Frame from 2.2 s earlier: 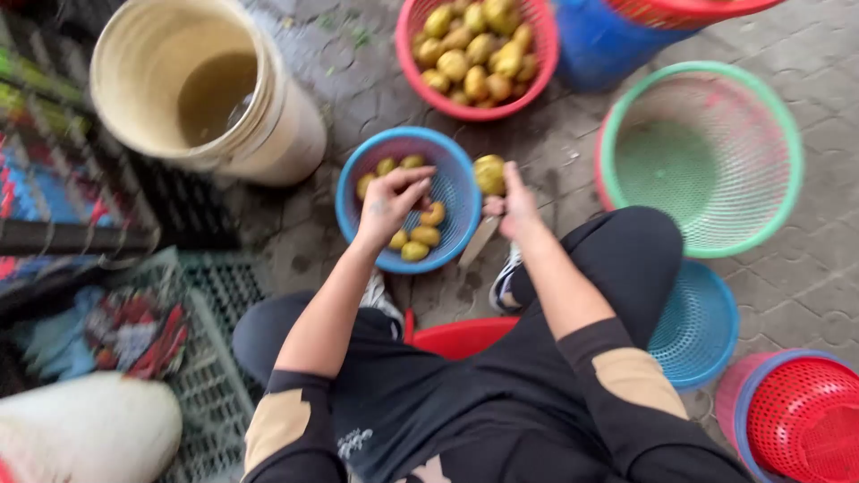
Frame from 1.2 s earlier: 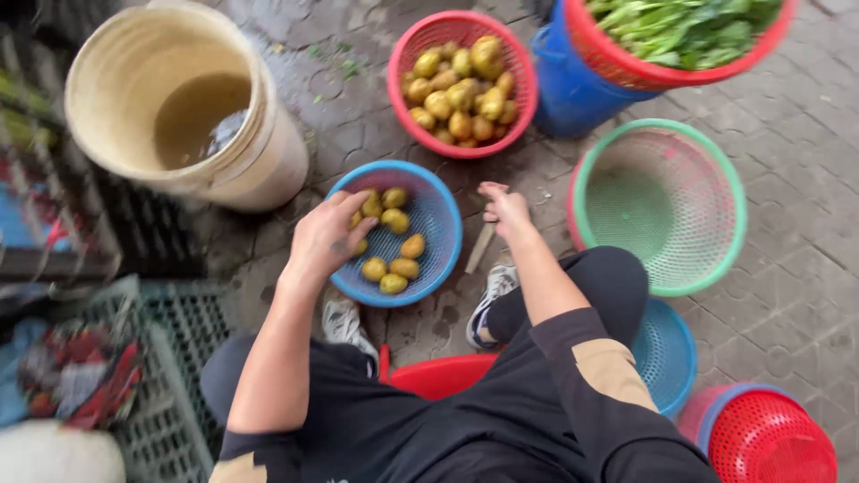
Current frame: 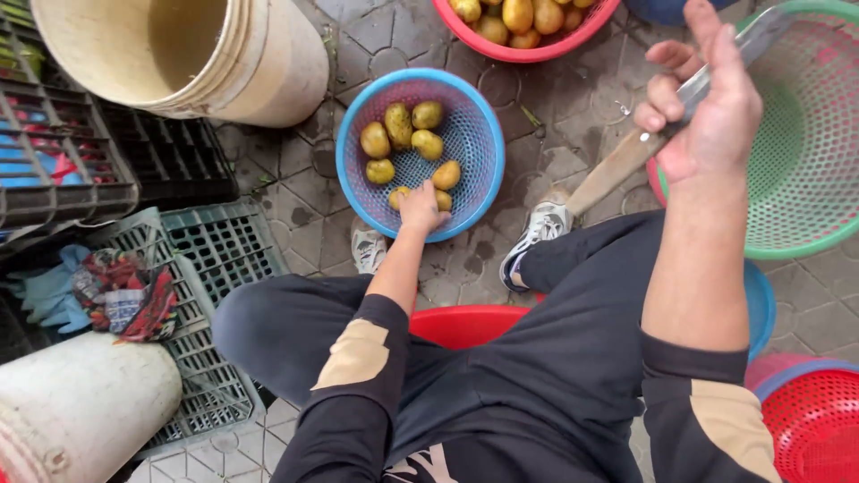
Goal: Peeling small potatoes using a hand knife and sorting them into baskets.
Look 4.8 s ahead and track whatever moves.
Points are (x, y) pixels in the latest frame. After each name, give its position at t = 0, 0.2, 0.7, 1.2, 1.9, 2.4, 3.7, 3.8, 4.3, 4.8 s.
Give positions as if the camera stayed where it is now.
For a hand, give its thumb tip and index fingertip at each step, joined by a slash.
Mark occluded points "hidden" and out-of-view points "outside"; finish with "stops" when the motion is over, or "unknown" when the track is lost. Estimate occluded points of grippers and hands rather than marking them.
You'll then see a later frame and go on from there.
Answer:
knife with wooden handle: (671, 118) (653, 106) (543, 215) (439, 170) (459, 166) (489, 217) (439, 166) (440, 165) (463, 177) (448, 161)
oblong golden potato: (440, 200) (441, 196) (390, 200) (388, 175) (367, 190) (375, 199) (369, 153) (369, 153) (366, 157) (361, 162)
left hand: (451, 216)/(429, 190) (449, 209)/(430, 186) (424, 202)/(399, 171) (405, 158)/(404, 127) (427, 181)/(392, 121) (440, 193)/(410, 134) (413, 157)/(383, 108) (412, 156)/(383, 108) (404, 152)/(389, 108) (420, 158)/(396, 106)
right hand: (727, 28)/(690, 4) (678, 22)/(656, 2) (511, 109)/(487, 95) (438, 174)/(431, 127) (439, 171)/(430, 126) (443, 139)/(441, 111) (430, 170)/(425, 122) (430, 168)/(425, 125) (436, 158)/(431, 113) (429, 157)/(427, 124)

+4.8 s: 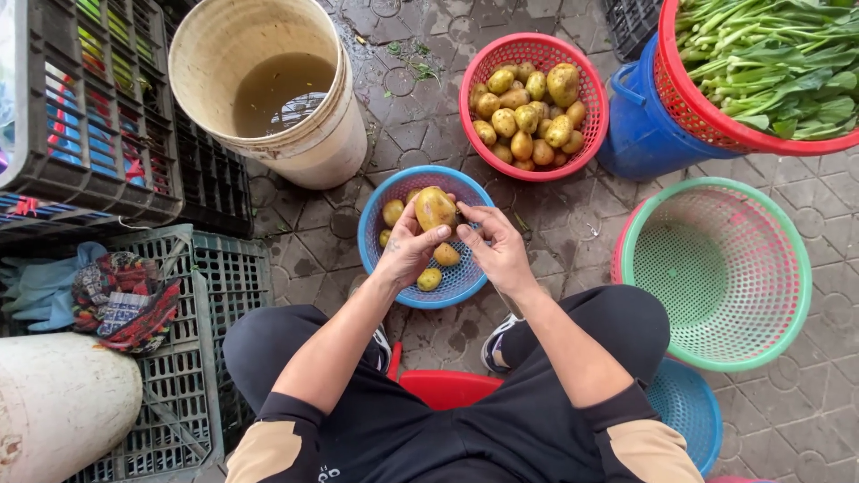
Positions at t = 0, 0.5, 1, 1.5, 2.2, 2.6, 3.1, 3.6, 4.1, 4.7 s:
knife with wooden handle: (475, 233) (458, 235) (506, 274) (501, 258) (469, 238) (468, 243) (466, 239) (464, 251) (462, 250) (476, 242)
oblong golden potato: (434, 209) (431, 205) (430, 221) (425, 219) (430, 229) (426, 231) (429, 233) (423, 236) (421, 236) (430, 233)
left hand: (452, 228)/(438, 188) (434, 210)/(427, 186) (433, 220)/(425, 198) (406, 198)/(439, 197) (425, 198)/(436, 205) (424, 199)/(429, 211) (423, 201)/(435, 215) (425, 202)/(432, 212) (426, 204)/(427, 220) (424, 201)/(437, 213)
right hand: (462, 228)/(463, 203) (449, 240)/(463, 196) (499, 207)/(496, 186) (500, 199)/(480, 187) (456, 246)/(445, 211) (454, 246)/(444, 220) (456, 245)/(451, 208) (449, 253)/(440, 221) (450, 255)/(441, 229) (457, 243)/(454, 207)

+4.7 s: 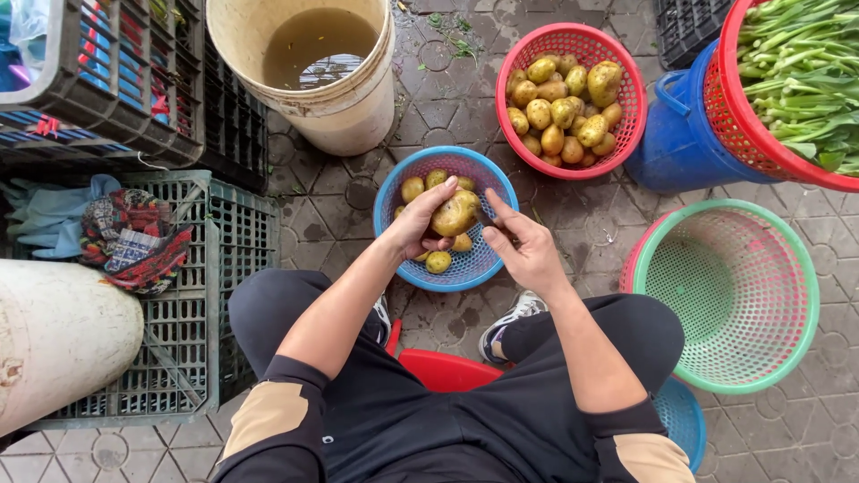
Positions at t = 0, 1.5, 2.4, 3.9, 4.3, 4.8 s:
knife with wooden handle: (505, 231) (488, 221) (525, 256) (507, 231) (487, 297) (584, 188)
oblong golden potato: (455, 215) (450, 191) (442, 194) (457, 226) (500, 253) (599, 139)
left hand: (455, 181)/(464, 196) (434, 174)/(466, 178) (458, 193)/(457, 179) (443, 198)/(473, 232) (490, 268)/(492, 248) (469, 257)/(470, 223)
right hand: (485, 229)/(488, 191) (473, 220)/(481, 184) (513, 200)/(516, 208) (475, 235)/(480, 195) (526, 243)/(510, 255) (618, 133)/(614, 143)

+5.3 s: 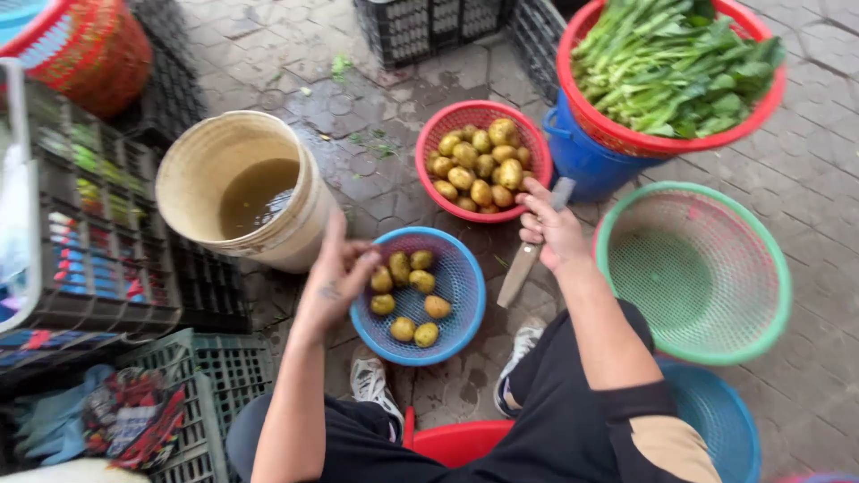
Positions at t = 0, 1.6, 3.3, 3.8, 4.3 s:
knife with wooden handle: (534, 243) (546, 215) (570, 224) stops
left hand: (373, 255)/(338, 211) (71, 225)/(133, 206) unknown
right hand: (524, 197)/(525, 180) (546, 172)/(543, 173) (579, 180)/(570, 182) (583, 181)/(575, 183) (573, 181)/(571, 175)

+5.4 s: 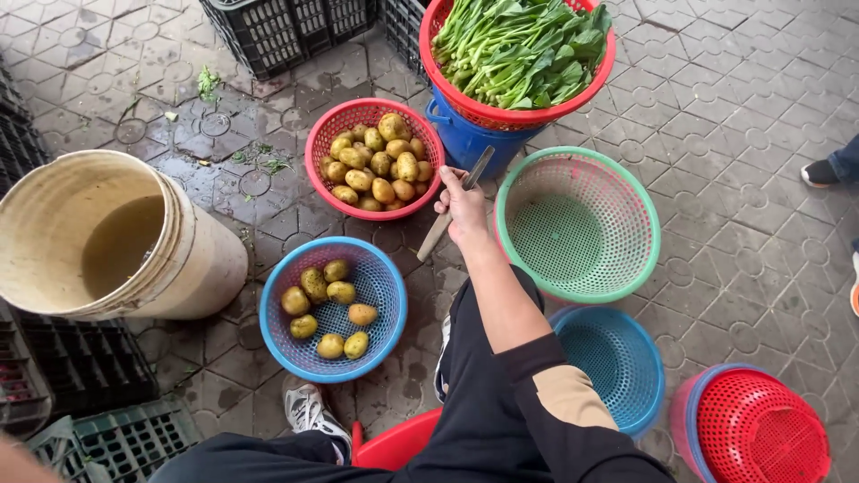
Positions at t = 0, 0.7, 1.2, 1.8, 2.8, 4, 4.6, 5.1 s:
knife with wooden handle: (455, 204) (427, 216) (416, 216) (413, 219) (344, 293) (357, 275) (362, 297) (437, 252)
greenish-yellow potato: (341, 291) (341, 291) (341, 291) (341, 291) (337, 299) (312, 288) (321, 285) (413, 213)
right hand: (441, 167)/(443, 167) (408, 184)/(408, 174) (394, 187)/(398, 171) (395, 186)/(400, 170) (346, 310)/(353, 289) (329, 294)/(321, 257) (332, 279)/(323, 267) (444, 233)/(421, 224)

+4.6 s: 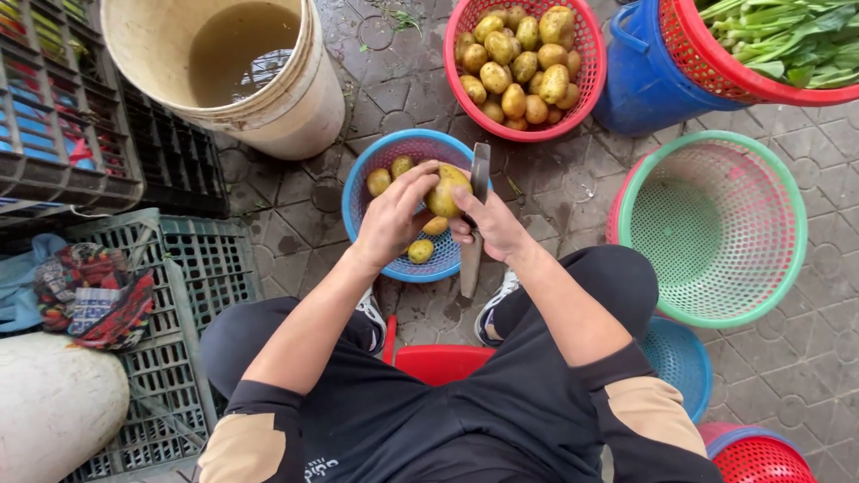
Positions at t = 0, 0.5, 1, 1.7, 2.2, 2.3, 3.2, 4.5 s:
knife with wooden handle: (475, 219) (592, 211) (609, 444) (745, 361) (674, 174) (675, 171) (574, 177) (464, 199)
greenish-yellow potato: (447, 190) (609, 161) (627, 405) (649, 350) stops
round brownish-yellow potato: (378, 182) (378, 182) (378, 182) (378, 182) (378, 182) (378, 182) (417, 215) (430, 171)
blue plastic basket of potatoes: (413, 205) (413, 205) (413, 205) (410, 212) (435, 241) stops
left hand: (442, 205)/(440, 175) (414, 182)/(416, 174) (410, 260)/(414, 220) (421, 284)/(426, 280) (445, 280)/(442, 262) (428, 258)/(421, 244) (436, 238)/(432, 194) (449, 199)/(422, 141)
right hand: (457, 188)/(443, 168) (616, 196)/(588, 171) (641, 392)/(615, 401) (761, 330)/(768, 323) (668, 135)/(680, 113) (675, 133)/(682, 112) (567, 148)/(566, 124) (456, 199)/(453, 171)

